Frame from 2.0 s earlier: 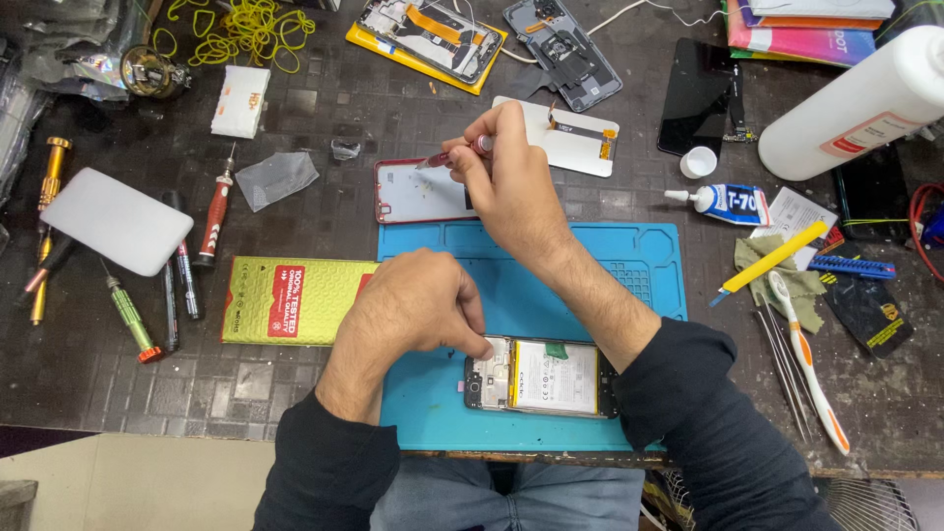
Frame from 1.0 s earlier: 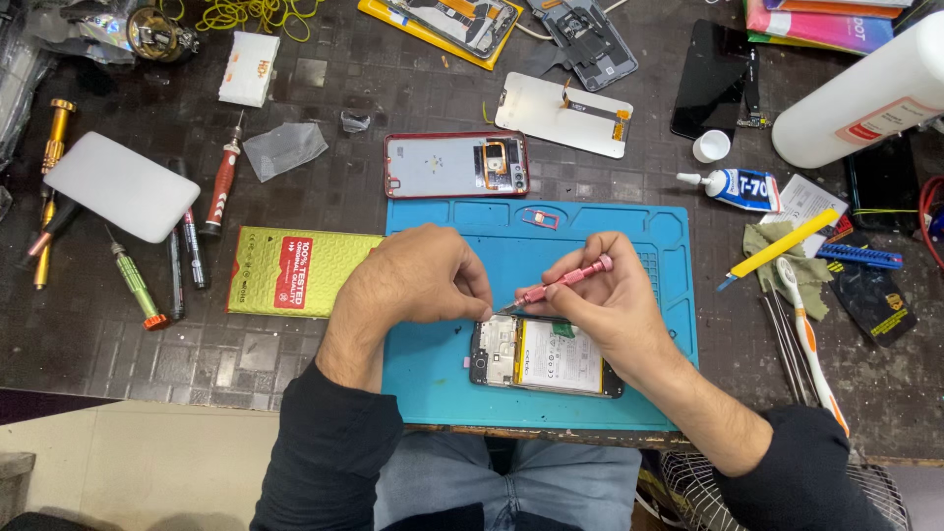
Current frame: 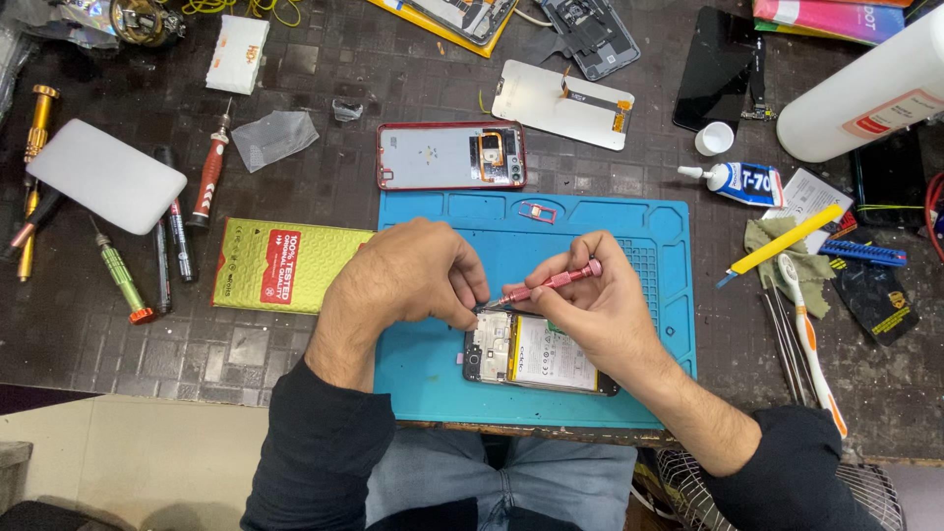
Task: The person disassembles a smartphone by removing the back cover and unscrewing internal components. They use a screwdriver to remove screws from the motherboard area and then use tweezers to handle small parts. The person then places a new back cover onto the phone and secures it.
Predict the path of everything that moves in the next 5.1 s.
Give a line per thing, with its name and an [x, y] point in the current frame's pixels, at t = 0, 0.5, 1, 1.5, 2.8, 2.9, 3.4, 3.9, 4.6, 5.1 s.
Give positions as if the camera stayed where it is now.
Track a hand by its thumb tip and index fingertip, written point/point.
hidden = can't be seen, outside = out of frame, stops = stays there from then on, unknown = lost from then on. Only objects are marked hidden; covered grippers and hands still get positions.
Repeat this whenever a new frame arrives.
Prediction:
pink precision screwdriver: [546, 285] [546, 286] [545, 287] [543, 297] hidden hidden hidden hidden hidden [513, 151]
left hand: [461, 330]/[472, 298] [462, 329]/[478, 297] [465, 329]/[479, 295] [464, 329]/[480, 295] [447, 310]/[458, 283] [454, 326]/[448, 290] [456, 325]/[450, 291] [459, 324]/[452, 290] [453, 328]/[447, 294] [463, 332]/[479, 307]
right hand: [541, 288]/[569, 269] [538, 289]/[570, 273] [536, 292]/[570, 275] [529, 306]/[562, 283] [455, 327]/[477, 298] [486, 319]/[488, 292] [473, 322]/[492, 291] [470, 315]/[492, 276] [480, 323]/[480, 287] [529, 143]/[522, 129]

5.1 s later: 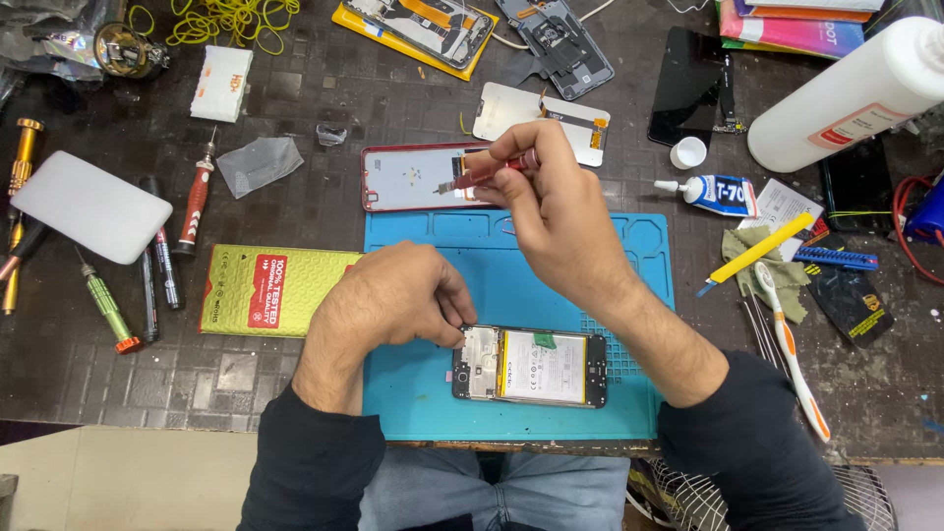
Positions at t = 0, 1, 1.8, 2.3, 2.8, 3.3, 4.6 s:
pink precision screwdriver: [487, 173] [472, 176] [583, 348] [519, 343] [509, 345] hidden hidden
right hand: [501, 165]/[493, 152] [494, 170]/[484, 163] [558, 361]/[613, 293] [493, 366]/[531, 291] [485, 367]/[522, 294] [455, 438]/[445, 420] [471, 406]/[494, 384]

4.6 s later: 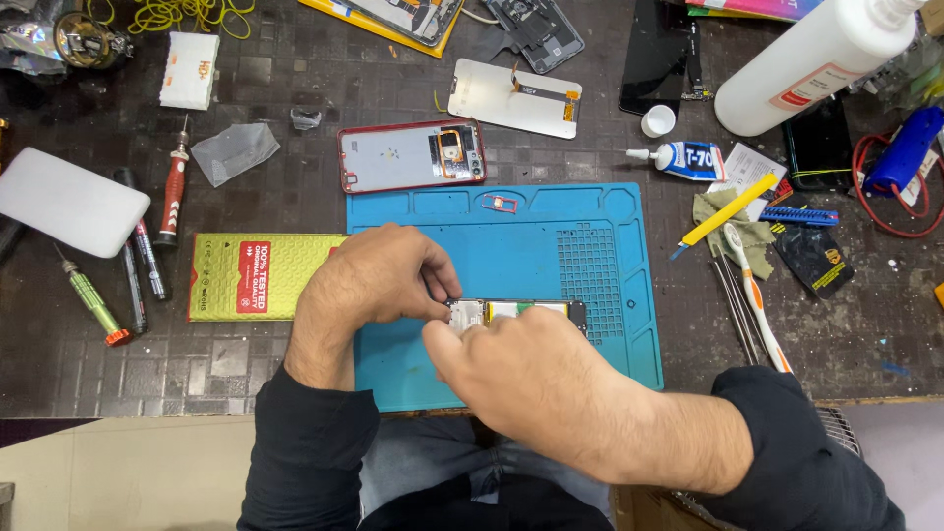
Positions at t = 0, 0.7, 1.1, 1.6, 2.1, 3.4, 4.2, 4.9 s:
pink precision screwdriver: hidden [577, 308] [586, 235] [521, 139] [478, 149] [559, 179] [591, 238] [582, 243]
left hand: [439, 322]/[447, 294] [478, 334]/[442, 297] [477, 335]/[444, 300] [467, 325]/[443, 298] [464, 322]/[439, 295] [489, 274]/[460, 246] [519, 273]/[516, 267] [519, 273]/[514, 263]
right hand: [454, 374]/[476, 352] [592, 302]/[598, 308] [603, 223]/[602, 218] [514, 135]/[551, 96] [493, 143]/[503, 135] [583, 159]/[587, 152] [616, 219]/[619, 219] [576, 237]/[609, 225]

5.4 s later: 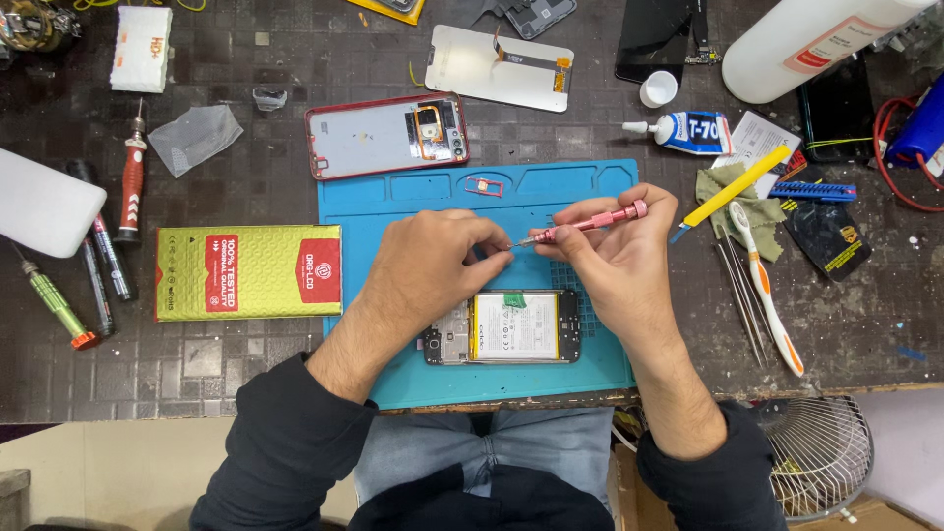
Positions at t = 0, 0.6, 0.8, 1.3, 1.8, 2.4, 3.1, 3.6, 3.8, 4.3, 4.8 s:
pink precision screwdriver: [583, 224] [581, 227] [582, 227] [591, 232] [522, 329] [518, 333] [512, 350] hidden hidden hidden hidden
right hand: [566, 225]/[614, 199] [560, 232]/[610, 204] [558, 233]/[610, 206] [570, 236]/[629, 180] [496, 349]/[544, 274] [492, 351]/[529, 291] [488, 363]/[521, 321] [478, 390]/[469, 366] [470, 422]/[429, 393] [463, 398]/[475, 375] [478, 387]/[478, 355]

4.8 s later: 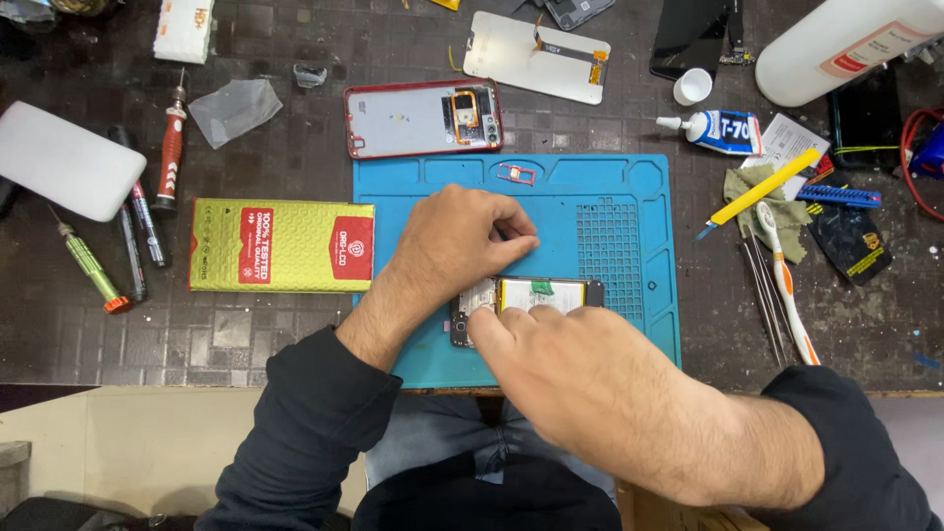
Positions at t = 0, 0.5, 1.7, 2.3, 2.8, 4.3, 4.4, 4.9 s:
pink precision screwdriver: hidden hidden hidden [633, 261] [637, 264] [632, 272] [630, 271] [526, 243]
left hand: [533, 243]/[525, 236] [533, 244]/[526, 237] [525, 210]/[504, 225] [540, 214]/[533, 257] [549, 232]/[532, 270] [551, 240]/[541, 279] [552, 234]/[546, 278] [506, 159]/[538, 226]
right hand: [507, 368]/[508, 337] [491, 357]/[540, 343] [501, 356]/[506, 321] [604, 261]/[689, 226] [601, 258]/[686, 243] [593, 268]/[693, 252] [593, 267]/[702, 250] [506, 267]/[541, 205]

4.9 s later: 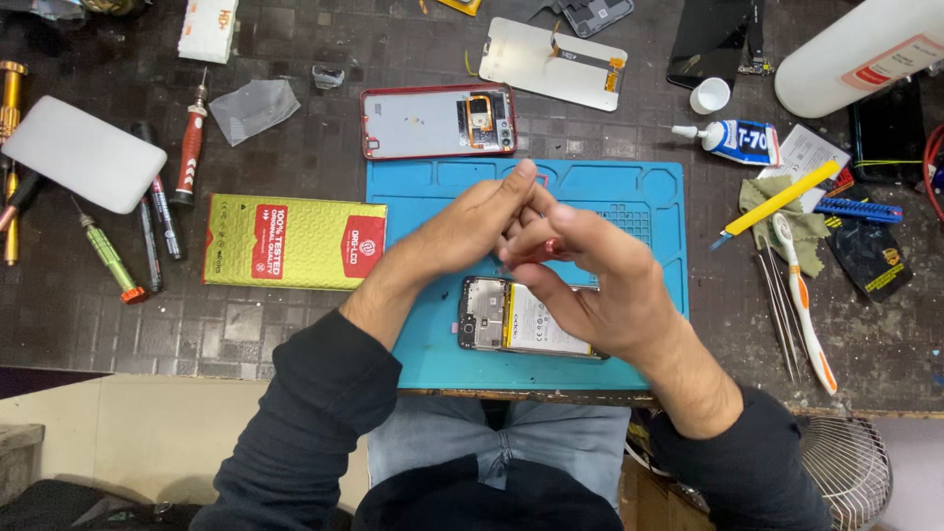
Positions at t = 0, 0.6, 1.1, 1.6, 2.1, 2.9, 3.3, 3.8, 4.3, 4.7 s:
pink precision screwdriver: [543, 248] hidden hidden hidden hidden hidden hidden [537, 200] [554, 190] [593, 84]
yellow-green LCD box with red label: [295, 242] [295, 242] [295, 242] [295, 242] [295, 242] [295, 242] [295, 242] [295, 242] [295, 242] [282, 225]
left hand: [525, 162]/[554, 230] [514, 148]/[523, 218] [512, 144]/[521, 218] [509, 139]/[522, 210] [514, 146]/[522, 218] [511, 145]/[521, 216] [512, 146]/[522, 219] [398, 94]/[386, 89] [407, 102]/[394, 98] [403, 78]/[408, 92]
right hand: [522, 271]/[559, 210] [464, 300]/[457, 247] [466, 305]/[443, 267] [462, 316]/[476, 302] [457, 292]/[475, 259] [458, 290]/[496, 258] [465, 291]/[483, 254] [522, 214]/[559, 181] [547, 198]/[585, 157] [612, 94]/[647, 70]

